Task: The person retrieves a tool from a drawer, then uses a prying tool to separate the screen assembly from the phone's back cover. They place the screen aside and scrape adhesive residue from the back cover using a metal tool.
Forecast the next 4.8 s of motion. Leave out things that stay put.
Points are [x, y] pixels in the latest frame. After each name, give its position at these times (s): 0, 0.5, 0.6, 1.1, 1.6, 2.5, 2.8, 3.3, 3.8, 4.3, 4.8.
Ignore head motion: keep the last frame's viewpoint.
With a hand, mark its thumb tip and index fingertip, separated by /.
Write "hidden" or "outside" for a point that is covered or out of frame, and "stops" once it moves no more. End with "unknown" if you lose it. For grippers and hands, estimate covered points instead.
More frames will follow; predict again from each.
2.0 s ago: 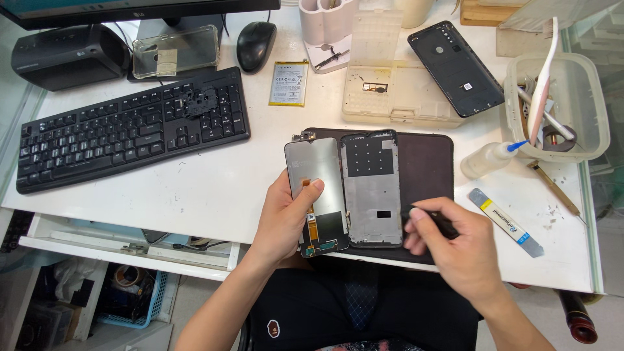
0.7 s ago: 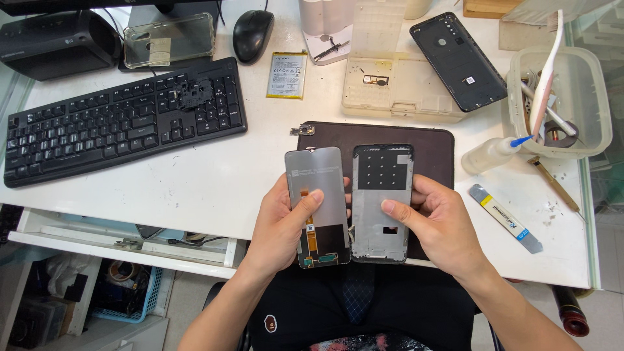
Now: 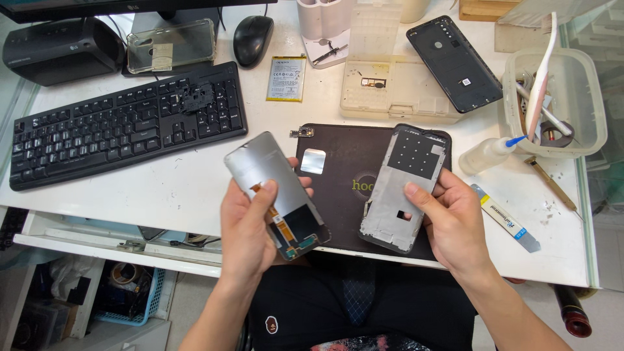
phone screen with orange flex cable: [277, 197] [234, 184] [212, 169] [164, 109] [170, 115] stops
gray phone frame: [403, 189] [395, 196] [388, 195] [388, 201] [382, 196] [384, 197] [392, 188] [408, 178] [402, 191] [434, 230] [426, 224]
small metallic phone part: hidden hidden hidden hidden hidden hidden hidden [356, 267] [329, 244] [301, 220] [272, 196]
left hand: [272, 180]/[274, 158] [231, 163]/[239, 150] [210, 145]/[218, 136] [167, 87]/[151, 88] [268, 174]/[257, 149] [357, 224]/[357, 215] [357, 220]/[353, 213] [345, 268]/[344, 266] [337, 283]/[348, 276] [367, 313]/[372, 308] [254, 182]/[251, 158]
right hand: [410, 189]/[405, 173] [402, 194]/[395, 176] [395, 193]/[388, 174] [390, 196]/[385, 179] [385, 196]/[383, 180] [387, 198]/[388, 182] [394, 189]/[397, 176] [408, 175]/[408, 163] [406, 191]/[405, 174] [439, 231]/[438, 207] [431, 225]/[432, 203]

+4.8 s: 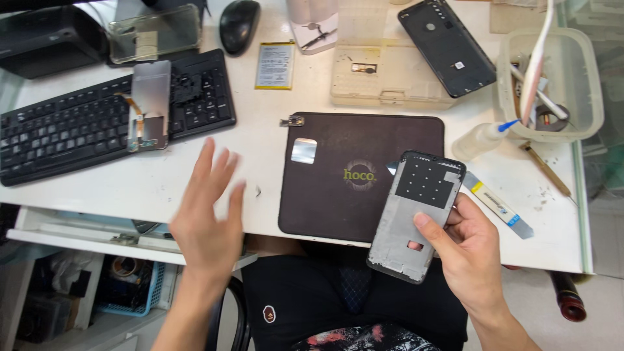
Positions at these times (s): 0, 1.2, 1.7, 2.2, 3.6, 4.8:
gray phone frame: [416, 216] [349, 195] [357, 199] [352, 200] [381, 205] [377, 201]
flat black pry tool: [394, 169] [399, 179] [408, 185] hidden [539, 178] [539, 178]
pink and white toothbrush: [536, 59] [536, 59] [536, 59] [536, 59] [541, 46] [532, 35]
left hand: [237, 183]/[231, 157] [324, 227]/[340, 161] [333, 226]/[349, 169] [336, 227]/[347, 173] [361, 230]/[376, 174] [357, 228]/[368, 171]
right hand: [421, 217]/[421, 195] [399, 190]/[408, 181] [412, 194]/[423, 180] [414, 234]/[418, 203] [529, 90]/[561, 80] [564, 68]/[585, 56]

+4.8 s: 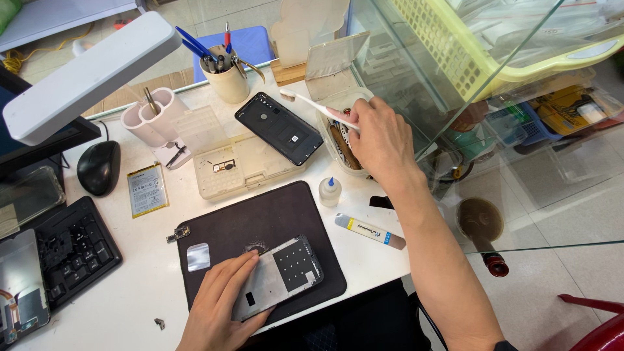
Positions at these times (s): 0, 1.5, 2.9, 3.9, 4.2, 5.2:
pink and white toothbrush: [330, 113] [321, 116] [320, 129] stops
wooden-handled scraper: [341, 144] [341, 144] [401, 169] [349, 229] [346, 228] [358, 232]
silver metal scalpel: hidden [350, 112] [350, 147] stops
left hand: [269, 311]/[255, 256] [268, 318]/[257, 264] [272, 311]/[267, 264] [272, 321]/[269, 277] stops
right hand: [352, 132]/[358, 122] [361, 132]/[368, 125] [408, 199]/[414, 191] [336, 228]/[361, 195] [334, 230]/[357, 200] [347, 230]/[375, 195]

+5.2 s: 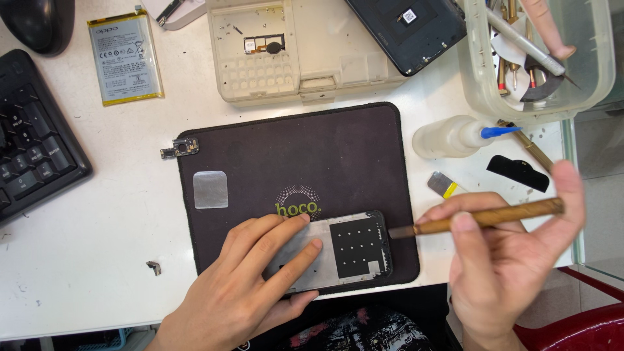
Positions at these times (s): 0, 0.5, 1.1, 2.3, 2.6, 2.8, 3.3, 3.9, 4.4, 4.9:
gray phone frame: [325, 253] [325, 258] [325, 257] [325, 257] [326, 258] [327, 256] [325, 258] [318, 265] [320, 271] [323, 273]
wooden-handled scraper: [478, 218] [396, 214] [379, 242] [580, 296] [499, 201] [531, 190] stops
silver metal scalpel: [527, 45] [527, 45] [527, 45] [527, 45] [527, 45] [527, 45] [505, 44] [483, 170] [466, 267] [471, 257]
left hand: [315, 300]/[318, 247] [313, 301]/[316, 253] [311, 304]/[314, 256] [307, 303]/[312, 258] [309, 300]/[315, 256] [310, 295]/[317, 252] [310, 299]/[313, 263] [304, 308]/[307, 269] [309, 317]/[311, 272] [317, 313]/[313, 272]
right hand: [461, 210]/[542, 170] [373, 227]/[382, 204] [379, 217]/[382, 212] [549, 299]/[534, 231] [523, 227]/[493, 198] [610, 151]/[590, 124] [522, 51]/[519, 35] [543, 191]/[550, 182] [430, 261]/[430, 248] [435, 253]/[429, 240]

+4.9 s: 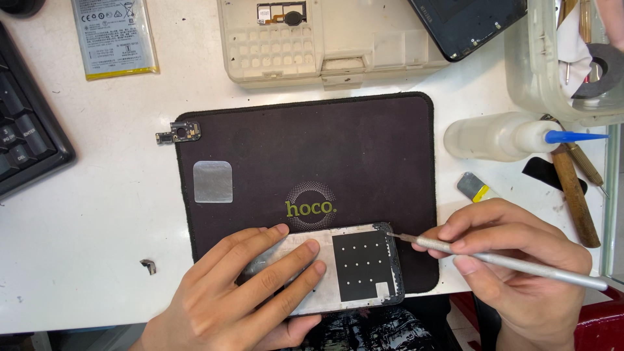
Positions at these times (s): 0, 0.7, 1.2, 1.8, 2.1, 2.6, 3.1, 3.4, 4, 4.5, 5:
silver metal scalpel: [497, 260] [489, 253] [487, 247] [486, 241] [486, 241] [486, 242] [487, 241] [481, 240] [493, 239] [488, 244] [476, 251]
right hand: [455, 252]/[450, 238] [443, 244]/[443, 228] [444, 244]/[439, 226] [441, 240]/[435, 225] [444, 240]/[437, 224] [440, 242]/[433, 221] [443, 237]/[436, 222] [438, 240]/[430, 223] [448, 237]/[445, 225] [440, 238]/[439, 223] [431, 242]/[428, 223]

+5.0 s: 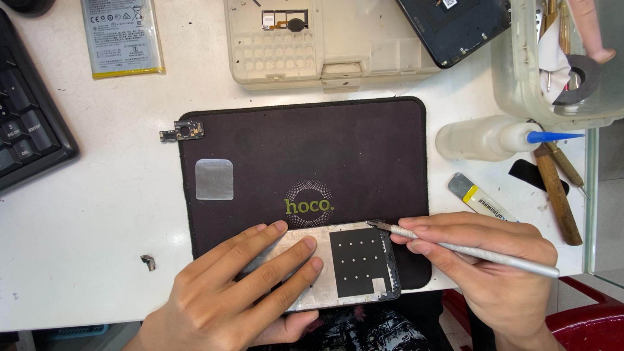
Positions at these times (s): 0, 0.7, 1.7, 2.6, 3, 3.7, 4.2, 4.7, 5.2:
silver metal scalpel: [464, 249] [474, 247] [475, 248] [451, 257] [449, 258] [461, 259] [466, 255] [478, 244] [476, 242]
right hand: [422, 240]/[419, 223] [428, 234]/[427, 220] [426, 234]/[426, 217] [413, 243]/[415, 224] [409, 243]/[412, 226] [410, 240]/[413, 222] [422, 241]/[426, 222] [431, 239]/[434, 221] [431, 237]/[433, 220]

